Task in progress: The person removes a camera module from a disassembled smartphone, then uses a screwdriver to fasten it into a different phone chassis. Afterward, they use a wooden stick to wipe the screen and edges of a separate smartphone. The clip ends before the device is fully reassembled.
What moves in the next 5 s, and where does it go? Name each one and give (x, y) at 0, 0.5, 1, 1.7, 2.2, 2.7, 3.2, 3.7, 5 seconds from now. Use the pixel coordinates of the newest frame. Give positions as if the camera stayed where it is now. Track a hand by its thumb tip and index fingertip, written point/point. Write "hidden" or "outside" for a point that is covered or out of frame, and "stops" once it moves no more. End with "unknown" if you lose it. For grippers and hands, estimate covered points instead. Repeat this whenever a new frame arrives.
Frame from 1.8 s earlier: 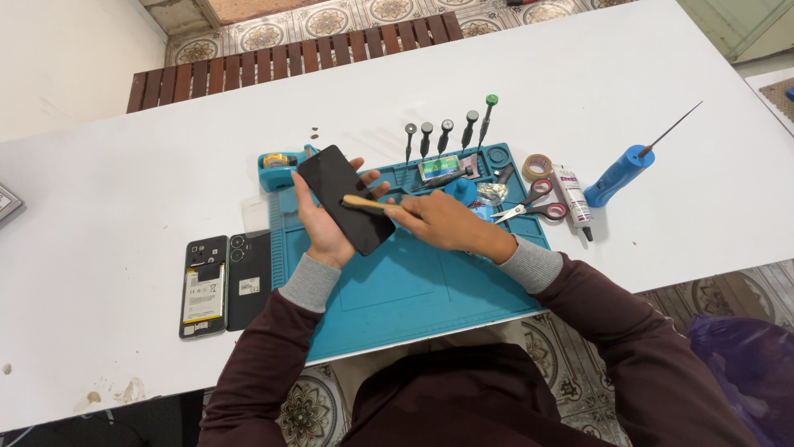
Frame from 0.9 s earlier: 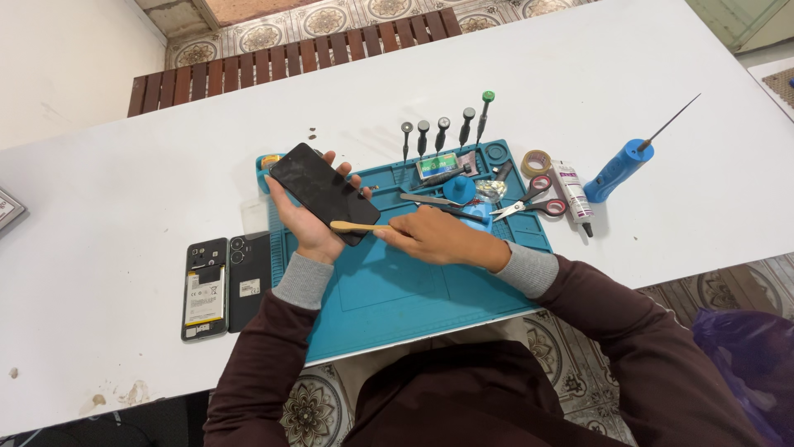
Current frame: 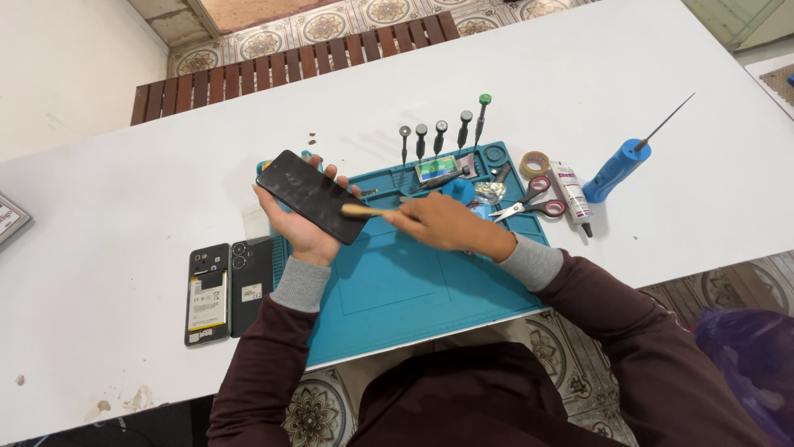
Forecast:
black smartphone: (313, 196) (310, 196) (308, 197) (310, 197) (310, 198) (308, 197) (306, 196) (306, 197) (349, 206)
wooden stick brush: (376, 212) (378, 210) (382, 206) (369, 230) (374, 226) (382, 207) (384, 204) (370, 230) (369, 227)
left hand: (253, 186)/(312, 162) (251, 189)/(310, 163) (248, 190)/(307, 164) (251, 191)/(309, 166) (251, 191)/(308, 164) (248, 192)/(307, 163) (245, 193)/(305, 164) (243, 193)/(303, 165) (292, 175)/(364, 171)
right hand: (388, 221)/(410, 234) (390, 218)/(415, 233) (392, 215)/(417, 232) (383, 237)/(410, 254) (386, 232)/(409, 245) (393, 215)/(422, 233) (393, 213)/(417, 228) (384, 238)/(410, 251) (383, 237)/(414, 237)

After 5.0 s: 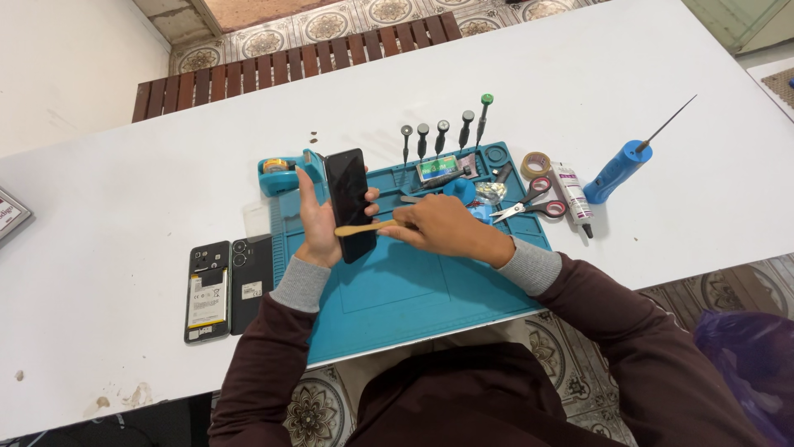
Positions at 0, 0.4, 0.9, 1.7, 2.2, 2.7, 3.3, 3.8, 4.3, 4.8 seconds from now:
black smartphone: (350, 205) (355, 205) (363, 209) (369, 212) (373, 209) (368, 208) (362, 208) (362, 207) (366, 198) (369, 200)
wooden stick brush: (370, 226) (371, 209) (380, 191) (394, 164) (386, 187) (390, 173) (395, 164) (395, 164) (390, 176) (390, 181)
left hand: (293, 173)/(365, 170) (306, 184)/(370, 163) (344, 192)/(379, 165) (366, 197)/(388, 181) (343, 190)/(391, 169) (338, 182)/(392, 183) (340, 179)/(382, 162) (346, 182)/(379, 162) (389, 223)/(355, 153) (401, 230)/(351, 154)
right hand: (384, 236)/(414, 237) (387, 218)/(413, 222) (394, 201)/(423, 210) (408, 177)/(421, 204) (402, 196)/(418, 215) (403, 186)/(417, 207) (405, 177)/(422, 203) (403, 178)/(419, 203) (400, 186)/(420, 215) (403, 189)/(423, 218)

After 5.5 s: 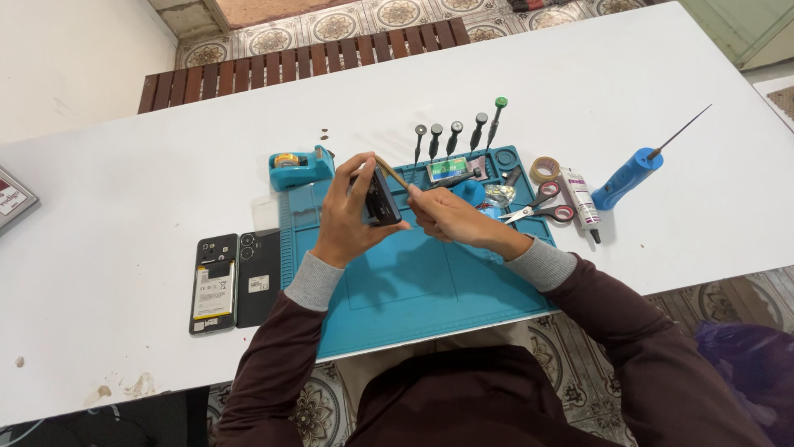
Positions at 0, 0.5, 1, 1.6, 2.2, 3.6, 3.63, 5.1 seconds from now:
black smartphone: (381, 199) (385, 202) (392, 203) (392, 204) (396, 210) (390, 201) (390, 201) (371, 192)
wooden stick brush: (398, 178) (398, 186) (401, 176) (400, 184) (405, 194) (402, 174) (402, 174) (394, 180)
left hand: (413, 230)/(375, 160) (415, 236)/(383, 162) (421, 239)/(394, 163) (420, 244)/(391, 166) (423, 252)/(395, 180) (421, 238)/(390, 161) (421, 238)/(390, 161) (409, 218)/(357, 151)
right hand: (412, 186)/(432, 217) (403, 189)/(429, 221) (411, 176)/(426, 212) (404, 184)/(426, 222) (401, 194)/(419, 226) (414, 179)/(433, 214) (414, 180)/(432, 215) (405, 189)/(413, 216)

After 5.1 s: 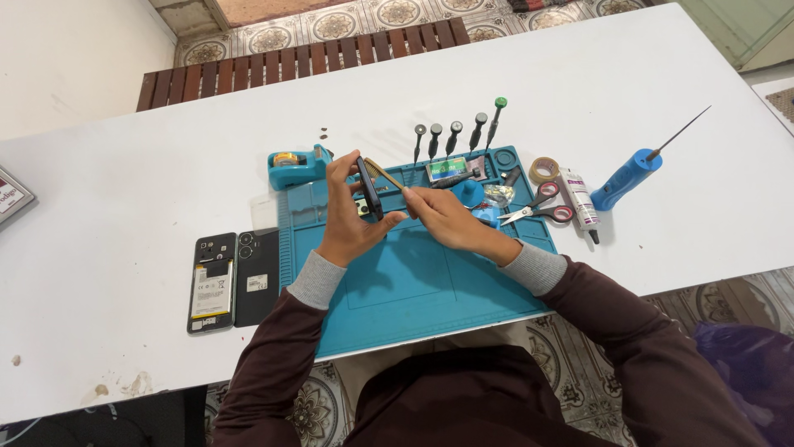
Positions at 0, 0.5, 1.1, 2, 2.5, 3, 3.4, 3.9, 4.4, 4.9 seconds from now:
black smartphone: (370, 191) (362, 194) (367, 192) (365, 192) (357, 195) (337, 207) (338, 218) (343, 223) (302, 193) (304, 192)
wooden stick brush: (393, 180) (392, 195) (396, 185) (398, 197) (385, 190) (371, 191) (374, 192) (379, 230) (378, 197) (362, 225)
left hand: (408, 218)/(357, 150) (410, 206)/(347, 150) (409, 207)/(364, 157) (407, 207)/(368, 163) (397, 199)/(356, 166) (381, 199)/(333, 178) (373, 225)/(331, 184) (378, 231)/(332, 189) (250, 176)/(295, 163) (254, 170)/(302, 162)
right hand: (404, 189)/(412, 216) (396, 217)/(409, 226) (410, 203)/(416, 198) (412, 209)/(409, 200) (404, 205)/(398, 193) (398, 211)/(380, 190) (401, 207)/(382, 191) (392, 233)/(376, 222) (401, 208)/(393, 204) (389, 235)/(378, 232)

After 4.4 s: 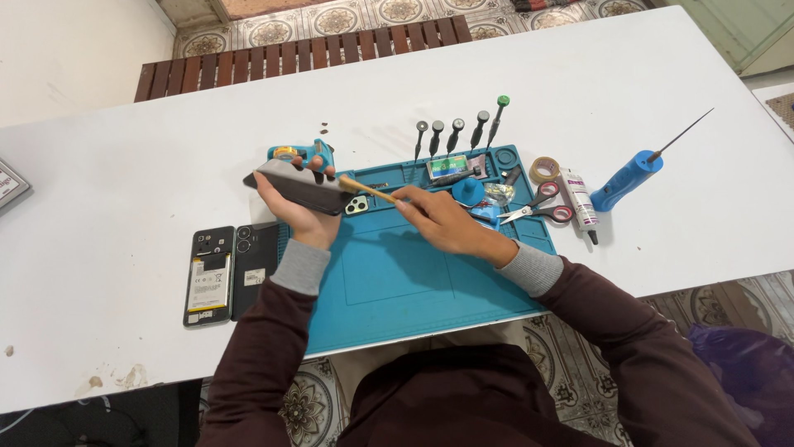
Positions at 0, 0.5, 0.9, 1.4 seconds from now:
wooden stick brush: (377, 194) (361, 221) (368, 207) (374, 195)
left hand: (249, 170)/(295, 158) (253, 163)/(302, 156) (249, 166)/(300, 153) (263, 158)/(319, 148)
right hand: (400, 205)/(392, 201) (388, 232)/(377, 228) (391, 225)/(382, 213) (400, 208)/(390, 202)

